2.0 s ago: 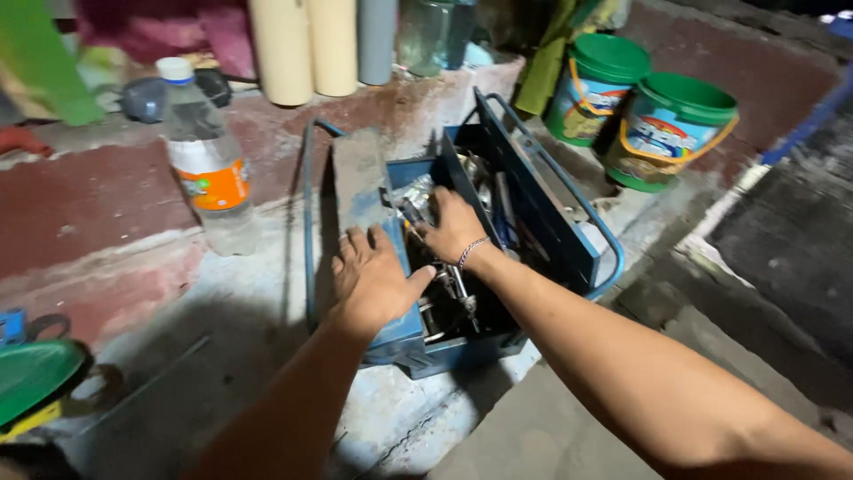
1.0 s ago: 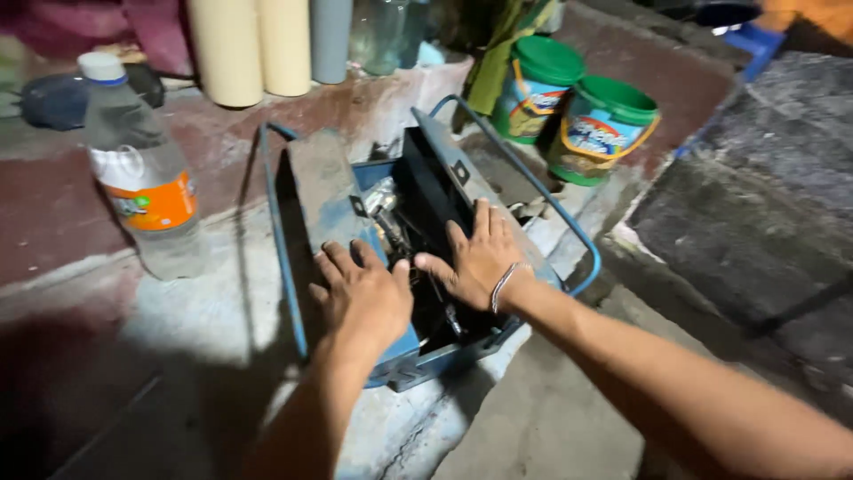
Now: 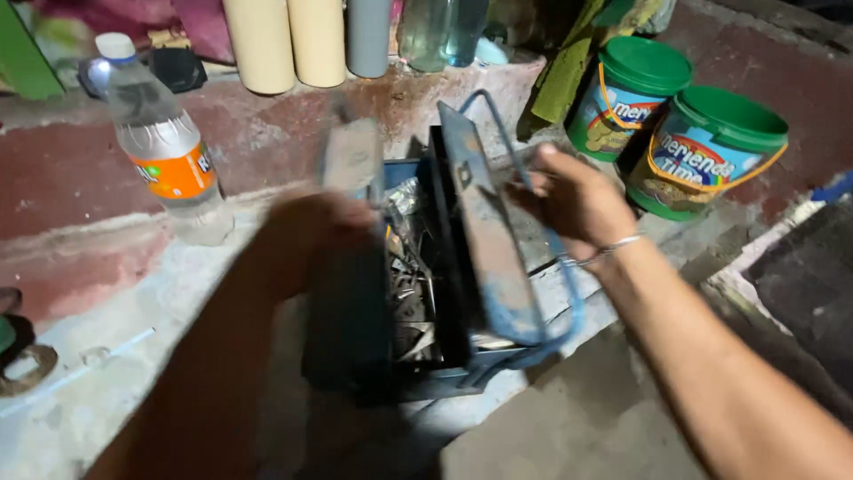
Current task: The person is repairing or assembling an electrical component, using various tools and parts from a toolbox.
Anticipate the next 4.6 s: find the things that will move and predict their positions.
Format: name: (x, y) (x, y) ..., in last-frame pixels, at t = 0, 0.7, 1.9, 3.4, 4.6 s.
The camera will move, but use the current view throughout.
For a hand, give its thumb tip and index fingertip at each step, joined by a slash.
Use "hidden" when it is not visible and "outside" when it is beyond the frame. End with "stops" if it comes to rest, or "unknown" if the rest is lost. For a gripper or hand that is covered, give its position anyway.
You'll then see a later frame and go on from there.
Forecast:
blue metal cantilever toolbox: (426, 253) (436, 256) (405, 300) (507, 340) (536, 270)
left hand: (358, 211)/(357, 216) (439, 229)/(423, 218) (424, 260)/(448, 291) (572, 275)/(542, 291) (445, 240)/(441, 221)
right hand: (546, 151)/(542, 166) (409, 171)/(451, 167) (393, 140)/(385, 158) (493, 159)/(494, 183) (546, 170)/(542, 171)

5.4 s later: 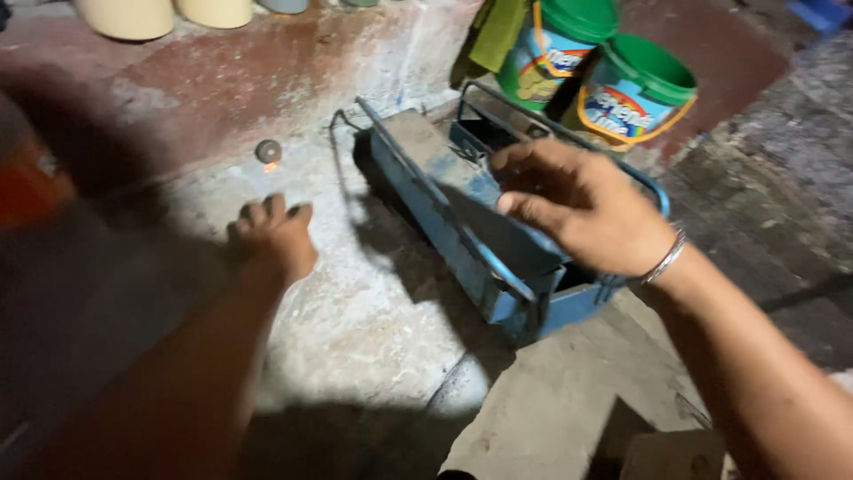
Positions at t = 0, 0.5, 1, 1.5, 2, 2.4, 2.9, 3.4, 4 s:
left hand: (302, 241)/(303, 213) (262, 272)/(273, 263) (195, 304)/(193, 268) outside unknown
right hand: (505, 207)/(491, 169) (474, 238)/(462, 206) (260, 317)/(265, 259) outside outside unknown

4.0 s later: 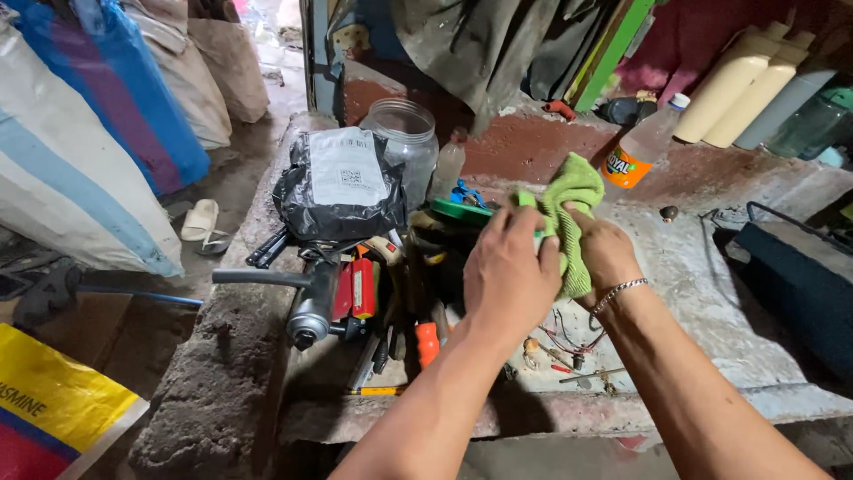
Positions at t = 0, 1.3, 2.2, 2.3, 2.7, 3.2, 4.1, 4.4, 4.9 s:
blue metal cantilever toolbox: (802, 293) (802, 293) (802, 293) (802, 293) (802, 293) (802, 293) (802, 293) outside outside
metal tubular socket wrench: hidden hidden hidden hidden (522, 214) (694, 230) outside outside hidden
light green cloth: (566, 224) (564, 223) (544, 247) (554, 237) (525, 287) (457, 305) hidden hidden hidden
left hand: (553, 238)/(539, 225) (541, 211)/(564, 229) (519, 222)/(531, 251) (532, 224)/(542, 251) (528, 226)/(539, 246) (699, 250)/(681, 264) outside outside outside
right hand: (572, 201)/(556, 208) (554, 173)/(545, 181) (544, 193)/(529, 200) (558, 182)/(540, 200) (537, 243)/(540, 235) (715, 241)/(703, 211) outside outside outside

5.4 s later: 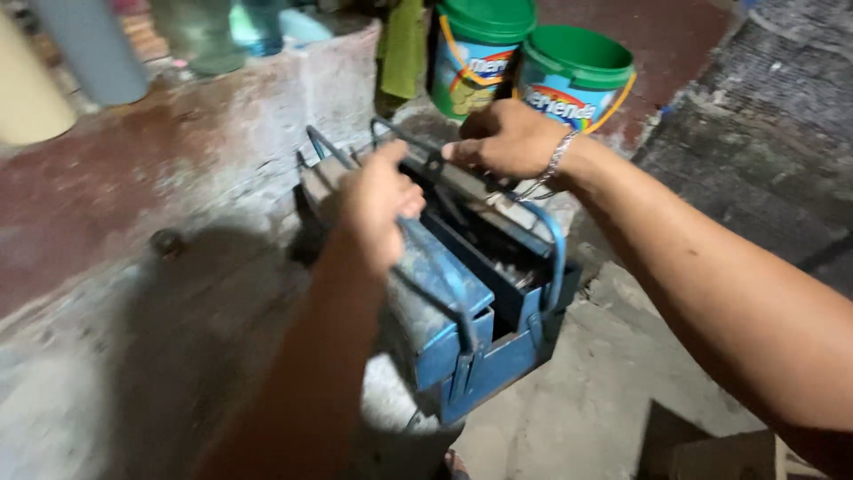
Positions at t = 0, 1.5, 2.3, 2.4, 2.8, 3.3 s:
blue metal cantilever toolbox: (440, 267) (528, 261) (737, 425) (768, 470) outside outside
left hand: (401, 145)/(396, 167) (543, 160)/(545, 185) outside/(836, 418) outside outside outside
right hand: (447, 156)/(463, 152) (452, 112)/(453, 136) (826, 273)/(811, 294) outside/(844, 336) outside outside

